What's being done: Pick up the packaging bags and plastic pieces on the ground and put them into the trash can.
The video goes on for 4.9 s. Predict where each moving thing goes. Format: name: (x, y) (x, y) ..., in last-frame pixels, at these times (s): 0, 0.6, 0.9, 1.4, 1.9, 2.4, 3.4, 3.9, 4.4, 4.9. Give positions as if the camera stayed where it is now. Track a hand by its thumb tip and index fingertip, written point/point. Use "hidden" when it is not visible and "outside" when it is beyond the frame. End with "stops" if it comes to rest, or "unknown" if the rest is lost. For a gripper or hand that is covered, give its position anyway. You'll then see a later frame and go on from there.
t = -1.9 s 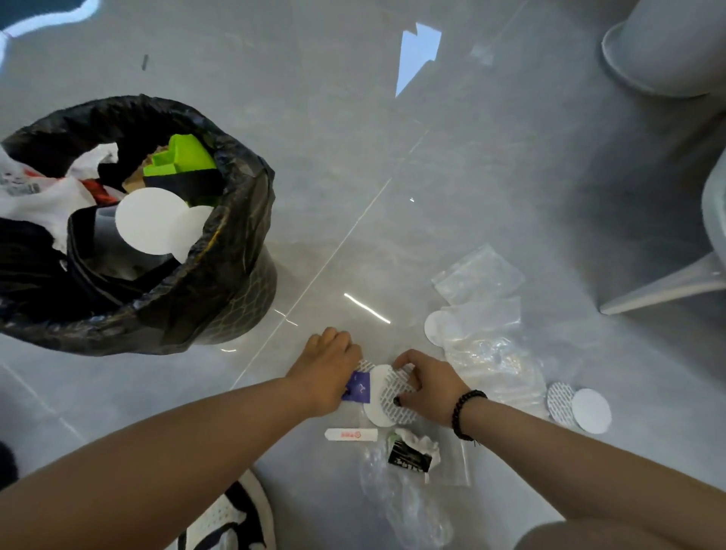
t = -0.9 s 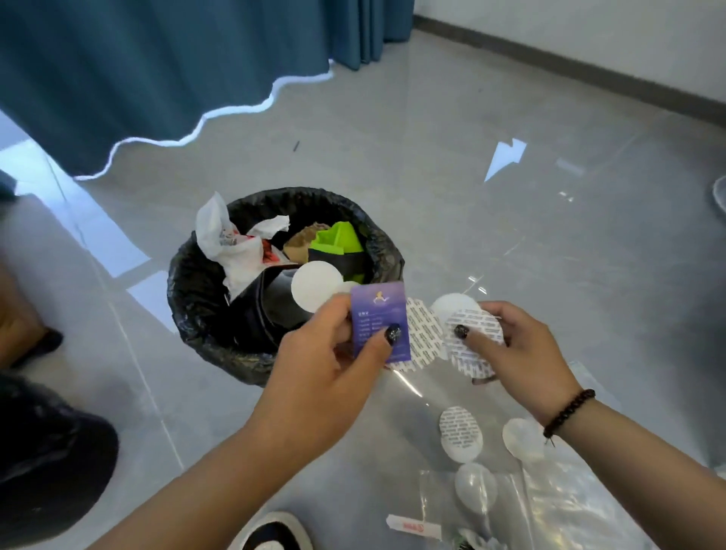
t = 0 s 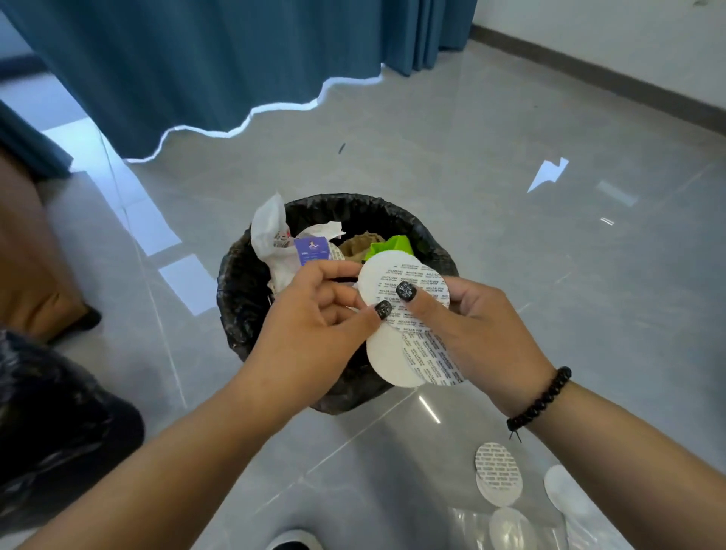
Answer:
stack of white round printed seals: (408, 320) (399, 288) (406, 288) (352, 318) (359, 321) stops
white label strip with red print: outside outside outside outside outside outside outside (462, 531) (475, 521) (475, 515)
stack of white round printed seals: (498, 473) (498, 473) (498, 473) (498, 473) (498, 473) (490, 470) outside outside outside outside
left hand: (378, 308)/(367, 273) (259, 252)/(252, 241) (256, 273)/(270, 267) (248, 303)/(259, 305) (466, 438)/(475, 447) (456, 493)/(472, 495) outside (455, 532)/(463, 531) (470, 522)/(480, 517) (472, 516)/(482, 511)
right hand: (402, 294)/(392, 291) (386, 273)/(389, 253) (399, 267)/(394, 241) (355, 293)/(340, 261) (517, 399)/(506, 377) (483, 489)/(478, 435) outside/(527, 525) outside/(527, 533) outside/(540, 536) outside

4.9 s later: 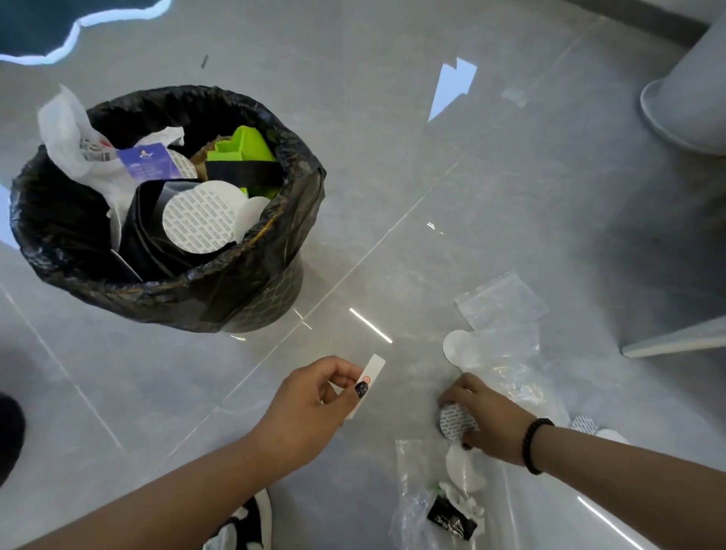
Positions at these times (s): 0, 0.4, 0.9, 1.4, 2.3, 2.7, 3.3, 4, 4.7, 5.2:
white label strip with red print: (366, 382) (351, 351) (142, 155) hidden hidden hidden hidden hidden hidden hidden
stack of white round printed seals: (457, 422) (446, 391) (362, 210) (203, 162) (199, 231) (191, 232) stops
crumpled clear plastic with black wrapper: (437, 519) (437, 519) (437, 519) (437, 519) (437, 519) (437, 519) (437, 519) (437, 519) (365, 446) (348, 388)
clear plastic bag: (459, 490) (459, 490) (459, 490) (459, 490) (459, 490) (459, 490) (436, 451) (443, 449) (435, 438) (382, 352)
white round printed seal: (465, 466) (465, 466) (465, 466) (465, 466) (465, 466) (465, 466) (434, 425) (430, 410) (423, 407) (411, 322)
left hand: (362, 383)/(369, 376) (346, 358)/(353, 347) (156, 181)/(150, 169) (94, 181)/(98, 166) (74, 231)/(52, 208) (276, 308)/(283, 301) (371, 367)/(388, 366) (366, 428)/(382, 414) (325, 461)/(356, 440) (344, 392)/(346, 371)
right hand: (462, 434)/(437, 401) (439, 397)/(441, 386) (343, 206)/(352, 197) (186, 146)/(184, 131) (194, 190)/(160, 170) (377, 333)/(360, 323) (430, 449)/(421, 388) (430, 422)/(431, 380) (423, 397)/(428, 391) (403, 331)/(391, 320)

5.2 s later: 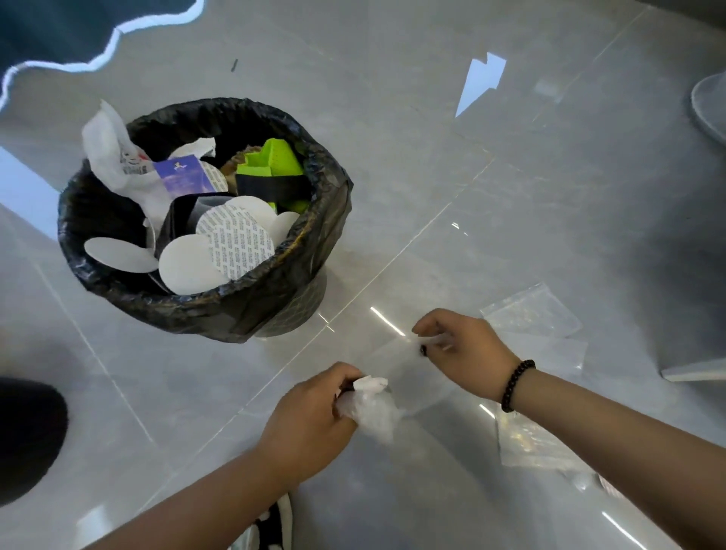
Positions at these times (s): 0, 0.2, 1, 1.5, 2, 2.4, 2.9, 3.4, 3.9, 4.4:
crumpled clear plastic with black wrapper: (370, 406) (329, 359) (113, 160) (126, 180) (147, 176) stops
clear plastic bag: (406, 372) (383, 335) (300, 310) (306, 335) (267, 345) (230, 200) (261, 199) (300, 229) (313, 224) (352, 223)
white round printed seal: (436, 339) (422, 314) (354, 272) (332, 284) (278, 279) (104, 159) (109, 198) stops
left hand: (365, 406)/(368, 385) (343, 365)/(325, 349) (139, 186)/(93, 156) (112, 200)/(124, 201) (268, 278)/(248, 250) (77, 136)/(47, 127) (231, 205)/(228, 167) (222, 230)/(250, 196) (272, 240)/(255, 180) (268, 189)/(307, 207)
right hand: (427, 346)/(414, 335) (417, 319)/(405, 321) (342, 274)/(321, 280) (375, 279)/(327, 279) (298, 239)/(266, 240) (312, 151)/(304, 141) (370, 137)/(299, 131) (383, 211)/(355, 197) (378, 234)/(369, 182) (434, 233)/(417, 223)

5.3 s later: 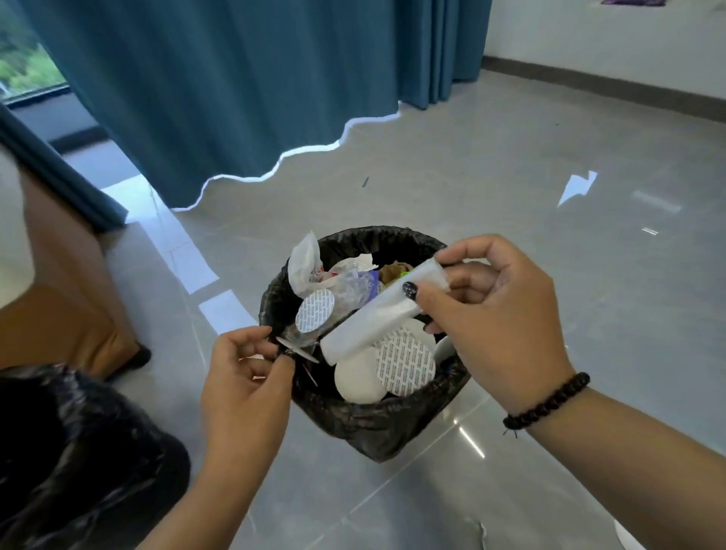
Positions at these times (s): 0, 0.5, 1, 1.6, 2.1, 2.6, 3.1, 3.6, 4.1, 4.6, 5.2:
clear plastic bag: (382, 312) (331, 365) (564, 388) stops
trash can with black liner: (369, 338) (388, 331) (412, 321) (449, 312) (486, 332) (510, 324) (634, 352) (669, 353) (677, 353) outside outside
thin white-green plastic scrap: (482, 535) (482, 535) (482, 535) (475, 423) (468, 300) hidden hidden hidden hidden hidden hidden
white round seal: (645, 535) (645, 535) (645, 535) (645, 535) (645, 535) (645, 535) (642, 540) outside (636, 352) (610, 349) (610, 349)
left hand: (289, 353)/(276, 332) (316, 371)/(301, 348) (363, 374)/(351, 347) (420, 414)/(442, 362) (418, 393)/(420, 382) (440, 381)/(437, 364) (525, 417)/(530, 384) (529, 415)/(545, 385) (533, 418)/(551, 386) (582, 498)/(586, 457) outside
right hand: (413, 283)/(435, 261) (332, 351)/(333, 365) (508, 401)/(488, 412) (508, 531)/(492, 524) (493, 285)/(487, 228) (668, 410)/(660, 378) outside/(637, 499) outside (674, 324)/(681, 297) outside outside

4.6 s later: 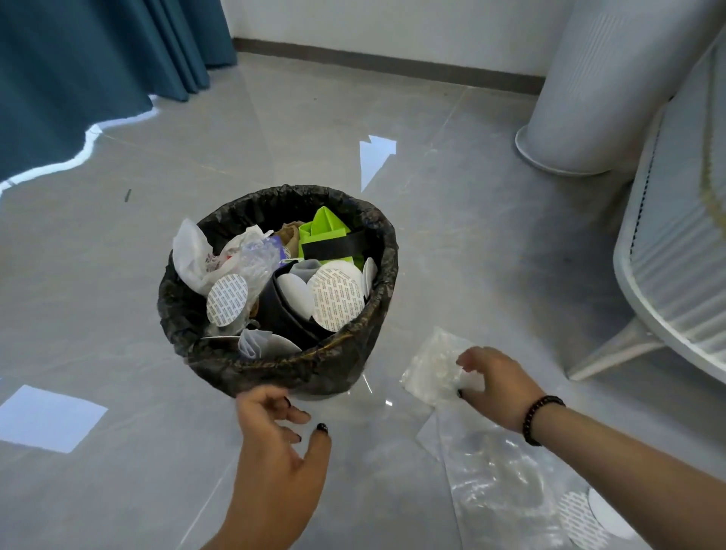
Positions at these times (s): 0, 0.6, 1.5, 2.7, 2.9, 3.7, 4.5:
clear plastic bag: (482, 431) (483, 458) (450, 372) (616, 317) (570, 314) (573, 314) (591, 259)
left hand: (322, 427)/(292, 397) (384, 472)/(403, 453) (426, 316)/(474, 275) (391, 239)/(479, 197) (400, 197)/(443, 205) (453, 196)/(474, 228) (491, 205)/(499, 219)
right hand: (459, 390)/(456, 365) (482, 409)/(486, 422) (475, 307)/(466, 310) (647, 254)/(637, 187) (657, 255)/(606, 229) (638, 273)/(617, 242) (657, 270)/(639, 241)

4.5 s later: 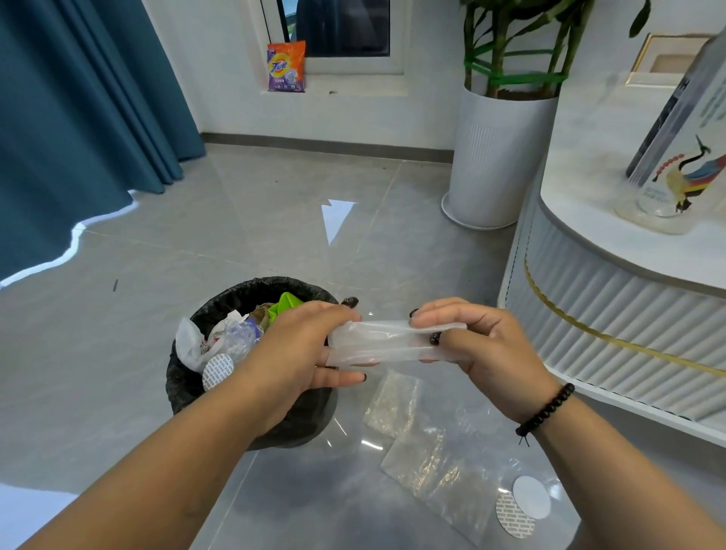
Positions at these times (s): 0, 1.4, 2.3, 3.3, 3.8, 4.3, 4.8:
clear plastic bag: (395, 342) (249, 294) hidden hidden hidden hidden hidden
pair of white round seals, one printed: (523, 506) hidden hidden (514, 509) (514, 507) (505, 501) (492, 498)
left hand: (356, 317)/(364, 320) (212, 317)/(202, 319) (242, 326)/(235, 325) (394, 433)/(396, 420) (405, 447)/(407, 434) (396, 440)/(398, 426) (405, 435)/(404, 418)
right hand: (432, 341)/(414, 332) (258, 280)/(249, 270) (311, 291)/(292, 287) (499, 490)/(521, 454) (511, 516)/(541, 493) (512, 511)/(534, 491) (483, 515)/(503, 486)

